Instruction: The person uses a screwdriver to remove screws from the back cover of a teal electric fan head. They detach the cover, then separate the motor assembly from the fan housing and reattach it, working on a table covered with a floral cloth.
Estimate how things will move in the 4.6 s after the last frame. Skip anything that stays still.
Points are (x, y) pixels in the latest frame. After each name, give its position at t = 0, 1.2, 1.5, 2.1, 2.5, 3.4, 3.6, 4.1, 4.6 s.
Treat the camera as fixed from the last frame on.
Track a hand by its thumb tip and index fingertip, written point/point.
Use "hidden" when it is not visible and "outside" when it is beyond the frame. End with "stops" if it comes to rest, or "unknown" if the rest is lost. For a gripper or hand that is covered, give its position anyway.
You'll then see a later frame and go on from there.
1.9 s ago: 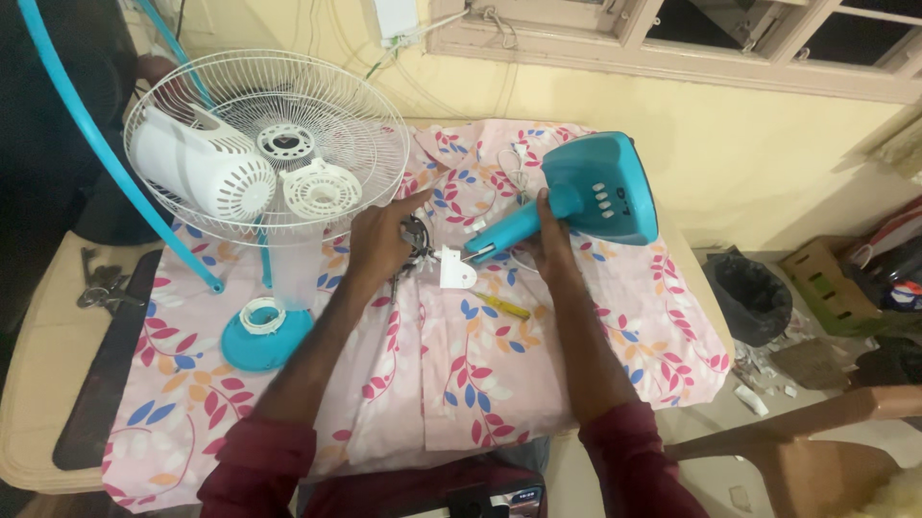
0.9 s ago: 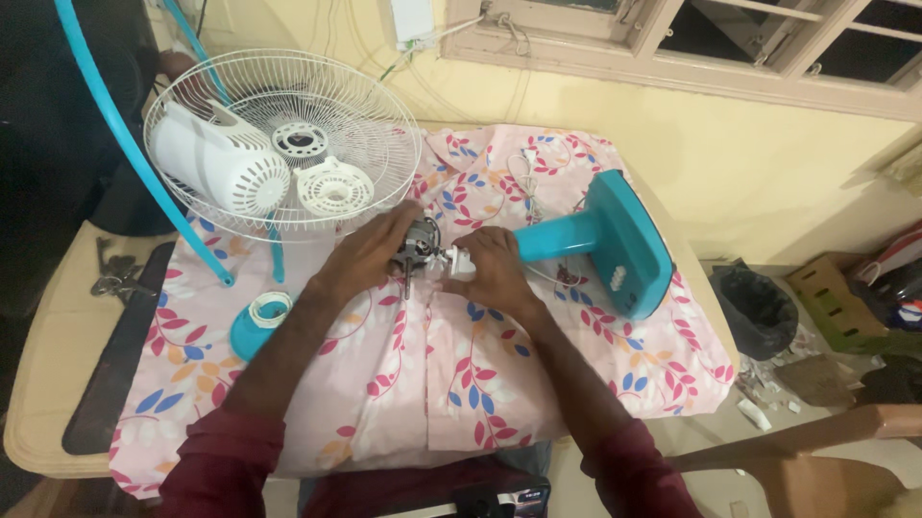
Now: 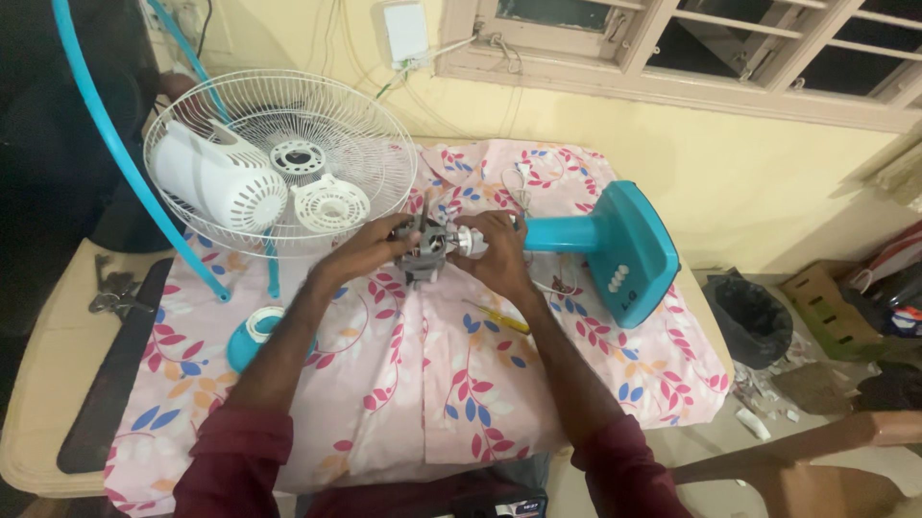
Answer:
teal fan base with neck: (611, 246) (611, 246) (611, 246) (611, 246) (611, 246) (611, 246) (611, 246) (594, 245) (595, 233)
metal fan motor with white bracket: (426, 246) (420, 245) (422, 244) (421, 242) (419, 246) (424, 257) (422, 259) (408, 250) (400, 250)
left hand: (420, 237)/(425, 227) (402, 246)/(411, 217) (402, 247)/(409, 213) (399, 254)/(399, 202) (422, 279)/(404, 220) (396, 256)/(406, 245) (405, 253)/(409, 245) (444, 282)/(448, 256) (449, 269)/(451, 247)
right hand: (451, 260)/(457, 224) (451, 253)/(457, 227) (453, 248)/(461, 228) (447, 261)/(463, 219) (455, 271)/(464, 212) (463, 280)/(454, 237) (502, 244)/(505, 215) (536, 237)/(521, 245) (539, 220)/(535, 230)

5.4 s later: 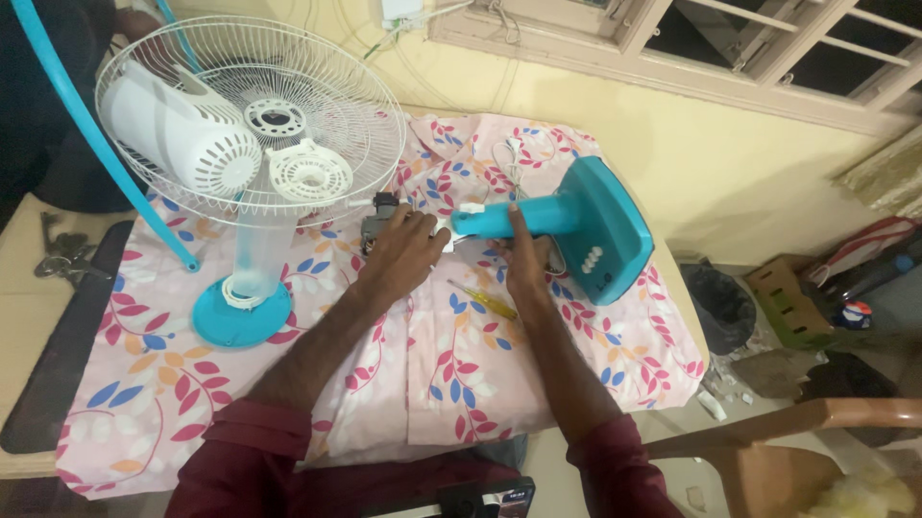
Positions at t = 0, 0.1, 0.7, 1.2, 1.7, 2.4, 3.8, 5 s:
teal fan base with neck: (576, 223) (572, 222) (571, 222) (572, 211) (572, 209) (574, 209) (576, 215) (563, 179)
left hand: (431, 246)/(438, 238) (433, 242)/(438, 234) (454, 268)/(436, 199) (442, 258)/(447, 199) (453, 254)/(446, 203) (457, 242)/(446, 204) (459, 240)/(449, 205) (454, 234)/(443, 205)
right hand: (514, 209)/(508, 218) (508, 209)/(503, 221) (510, 212)/(504, 221) (513, 211)/(508, 209) (513, 211)/(510, 211) (480, 232)/(498, 226) (549, 284)/(553, 285) (606, 247)/(626, 226)

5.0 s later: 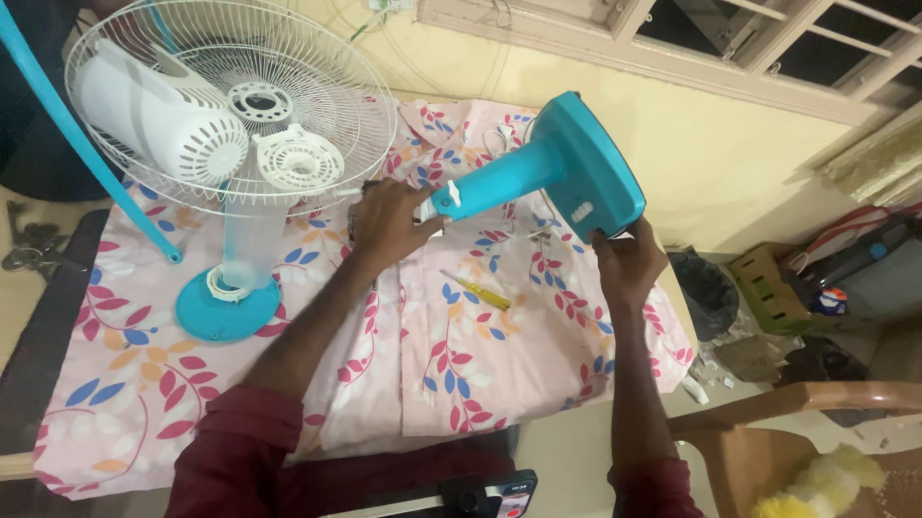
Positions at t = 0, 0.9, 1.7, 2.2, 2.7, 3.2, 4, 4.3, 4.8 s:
right hand: (598, 235)/(618, 215) (529, 240)/(537, 233) (565, 276)/(554, 274) (576, 256)/(575, 246) (579, 261)/(569, 250) (572, 278)/(568, 268) (478, 195)/(477, 188) (462, 218)/(460, 209) (470, 219)/(468, 213)

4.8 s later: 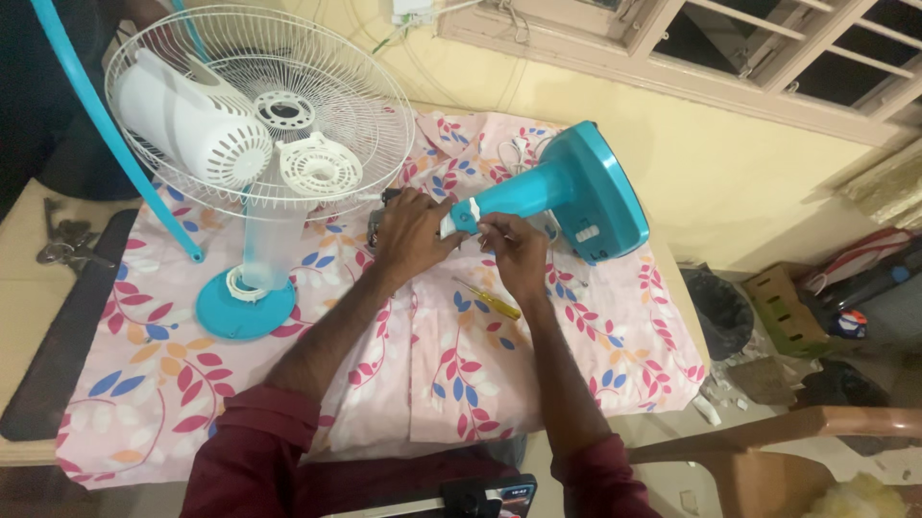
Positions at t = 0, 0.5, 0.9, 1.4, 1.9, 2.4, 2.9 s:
teal fan base with neck: (571, 190) (572, 198) (574, 200) (574, 201) (573, 198) (574, 212) (572, 214)
right hand: (485, 229)/(483, 222) (478, 236)/(475, 234) (484, 236)/(481, 234) (504, 237)/(499, 230) (496, 234)/(490, 226) (495, 238)/(490, 225) (481, 259)/(477, 252)

